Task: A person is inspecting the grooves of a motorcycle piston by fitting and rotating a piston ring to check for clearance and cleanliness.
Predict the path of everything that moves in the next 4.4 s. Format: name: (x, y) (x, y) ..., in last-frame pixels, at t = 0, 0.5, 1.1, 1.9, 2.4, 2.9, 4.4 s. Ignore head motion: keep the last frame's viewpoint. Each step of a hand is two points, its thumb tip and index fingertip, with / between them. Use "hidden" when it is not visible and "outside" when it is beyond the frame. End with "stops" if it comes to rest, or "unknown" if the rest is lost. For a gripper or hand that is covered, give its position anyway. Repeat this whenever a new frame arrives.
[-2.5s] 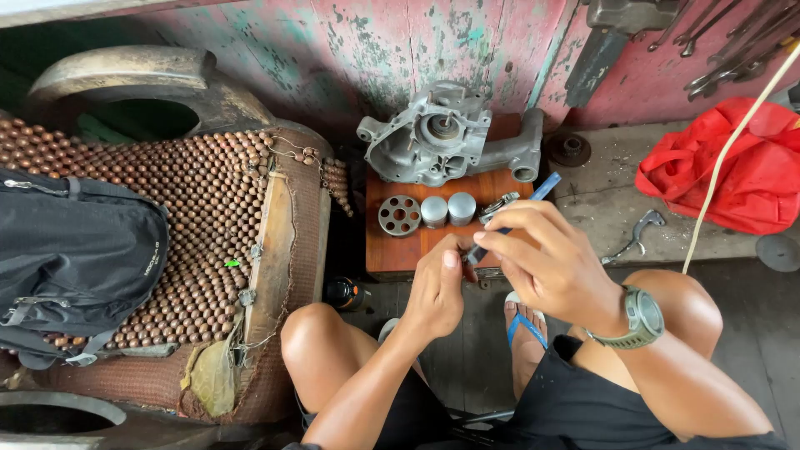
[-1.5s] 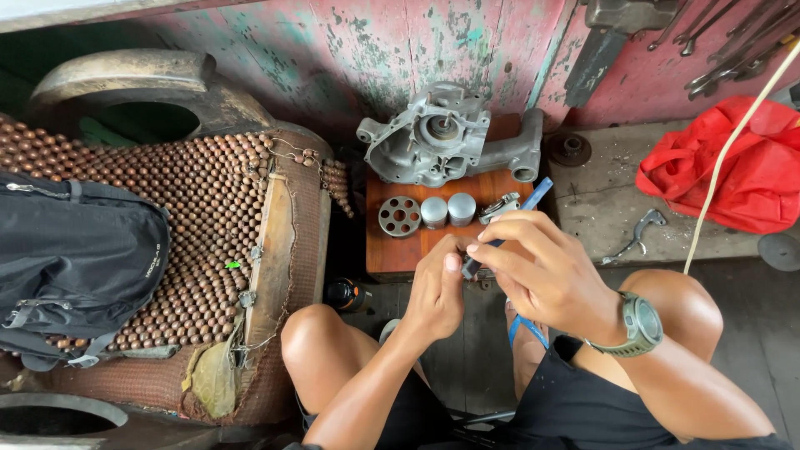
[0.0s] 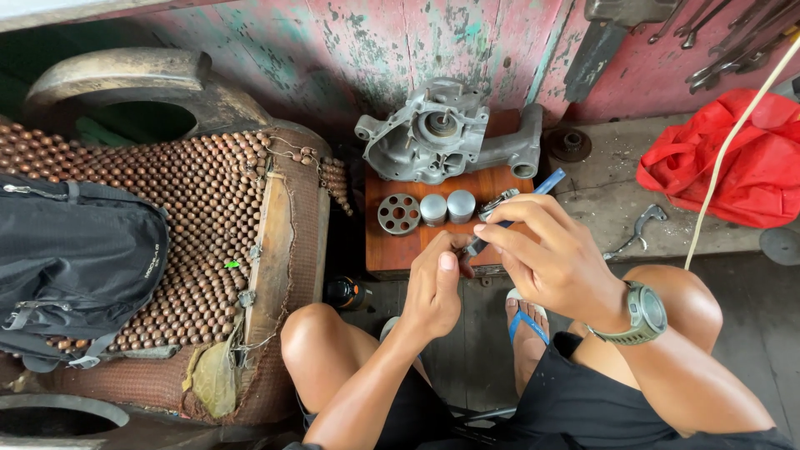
flat file with blue handle: (514, 214) (505, 226) (514, 213) (507, 221) (507, 223) (510, 219) (499, 231)
left hand: (440, 250)/(480, 250) (444, 248)/(483, 249) (441, 251)/(481, 249) (438, 250)/(482, 247) (440, 254)/(485, 248) (438, 255)/(486, 247) (450, 276)/(473, 232)
right hand: (503, 236)/(478, 234) (493, 251)/(469, 247) (503, 236)/(481, 234) (497, 244)/(473, 240) stops

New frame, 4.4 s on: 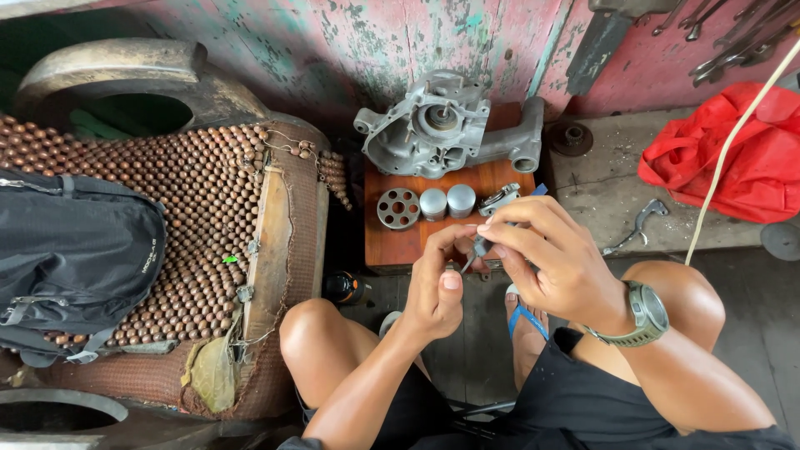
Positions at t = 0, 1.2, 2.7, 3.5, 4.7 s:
thin metal piston ring: (464, 262) (469, 259) (477, 263) (484, 264) (486, 265)
left hand: (450, 273)/(474, 229) (456, 271)/(466, 232) (483, 286)/(469, 235) (488, 288)/(485, 244) (483, 294)/(483, 253)
right hand: (500, 240)/(481, 233) (504, 239)/(489, 230) (509, 236)/(494, 230) (515, 233)/(500, 224) (518, 234)/(502, 225)

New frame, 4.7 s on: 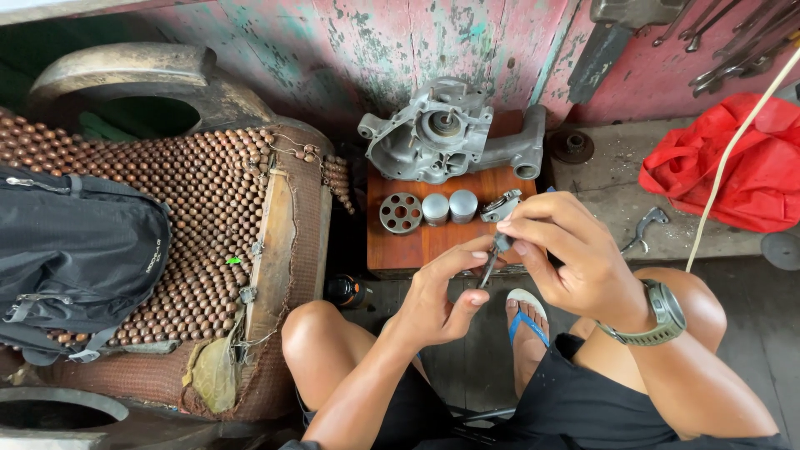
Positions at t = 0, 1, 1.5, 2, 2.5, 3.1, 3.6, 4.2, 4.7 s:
left hand: (485, 296)/(485, 256) (486, 301)/(487, 261) (481, 298)/(480, 259) (482, 300)/(479, 263) (484, 301)/(481, 265) (487, 299)/(480, 256) (493, 297)/(482, 246) (495, 295)/(483, 234) (496, 297)/(498, 241)

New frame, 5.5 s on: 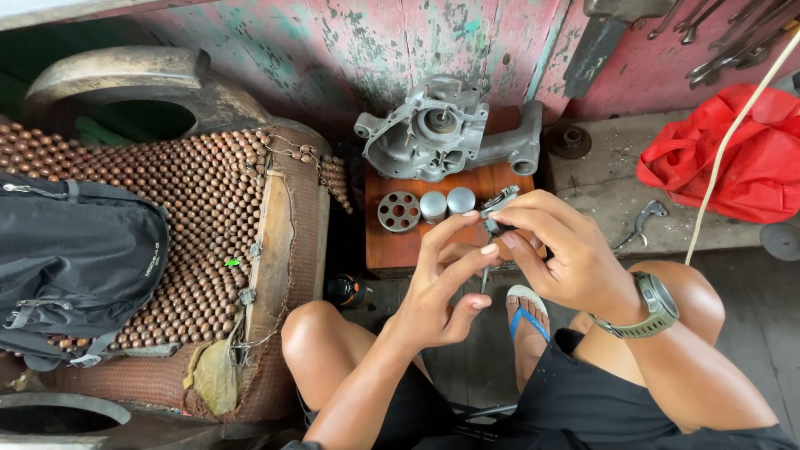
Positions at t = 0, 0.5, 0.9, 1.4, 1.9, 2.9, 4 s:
thin metal piston ring: (485, 269) (476, 265) (471, 262) (469, 260) (465, 260) (466, 252) (457, 250)
flat file with blue handle: (498, 225) (497, 230) (494, 232) (492, 233) (491, 236) (492, 242) (496, 255)
left hand: (485, 300)/(497, 248) (472, 294)/(482, 240) (462, 287)/(472, 232) (458, 286)/(466, 225) (453, 284)/(462, 223) (456, 280)/(461, 222) (436, 267)/(447, 213)
right hand: (505, 231)/(492, 217) (505, 235)/(492, 220) (501, 236)/(491, 223) (498, 239)/(485, 224) (501, 237)/(486, 227) (496, 238)/(483, 230) (495, 247)/(481, 247)

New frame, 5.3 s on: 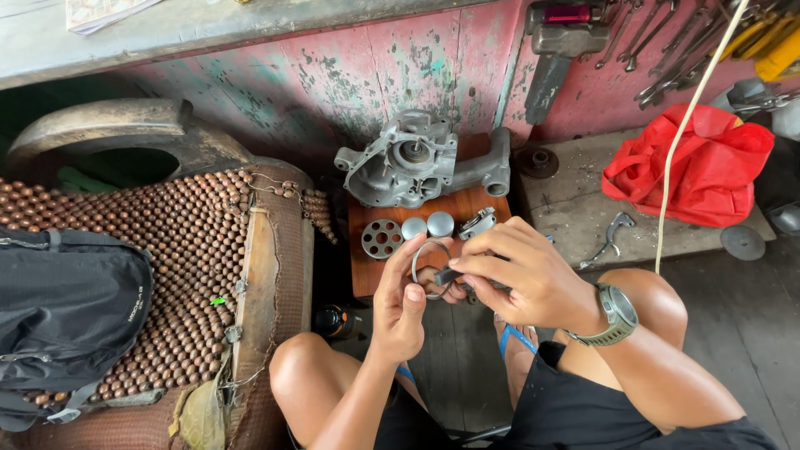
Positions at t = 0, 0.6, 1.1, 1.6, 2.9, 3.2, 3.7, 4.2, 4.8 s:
flat file with blue handle: (475, 266) (496, 255) (501, 257) (498, 255) stops

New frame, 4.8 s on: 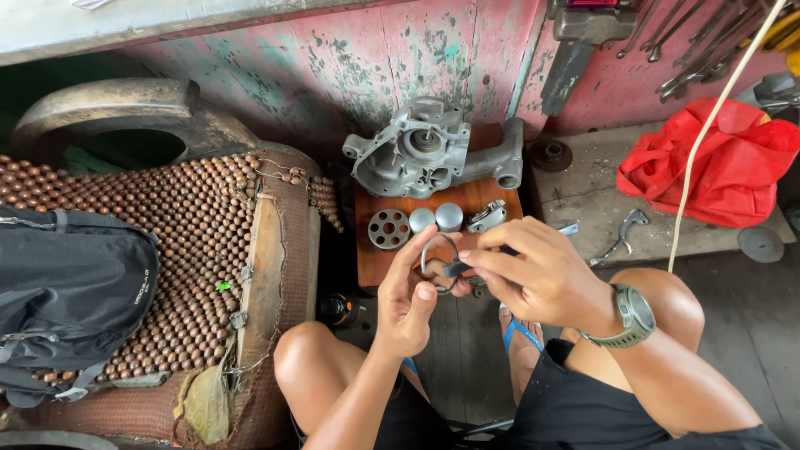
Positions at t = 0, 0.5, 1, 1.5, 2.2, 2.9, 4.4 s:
left hand: (426, 284)/(430, 229) (427, 283)/(431, 230) (429, 283)/(434, 230) (436, 288)/(439, 235) (441, 290)/(441, 236) (446, 294)/(443, 235) (456, 297)/(444, 233)

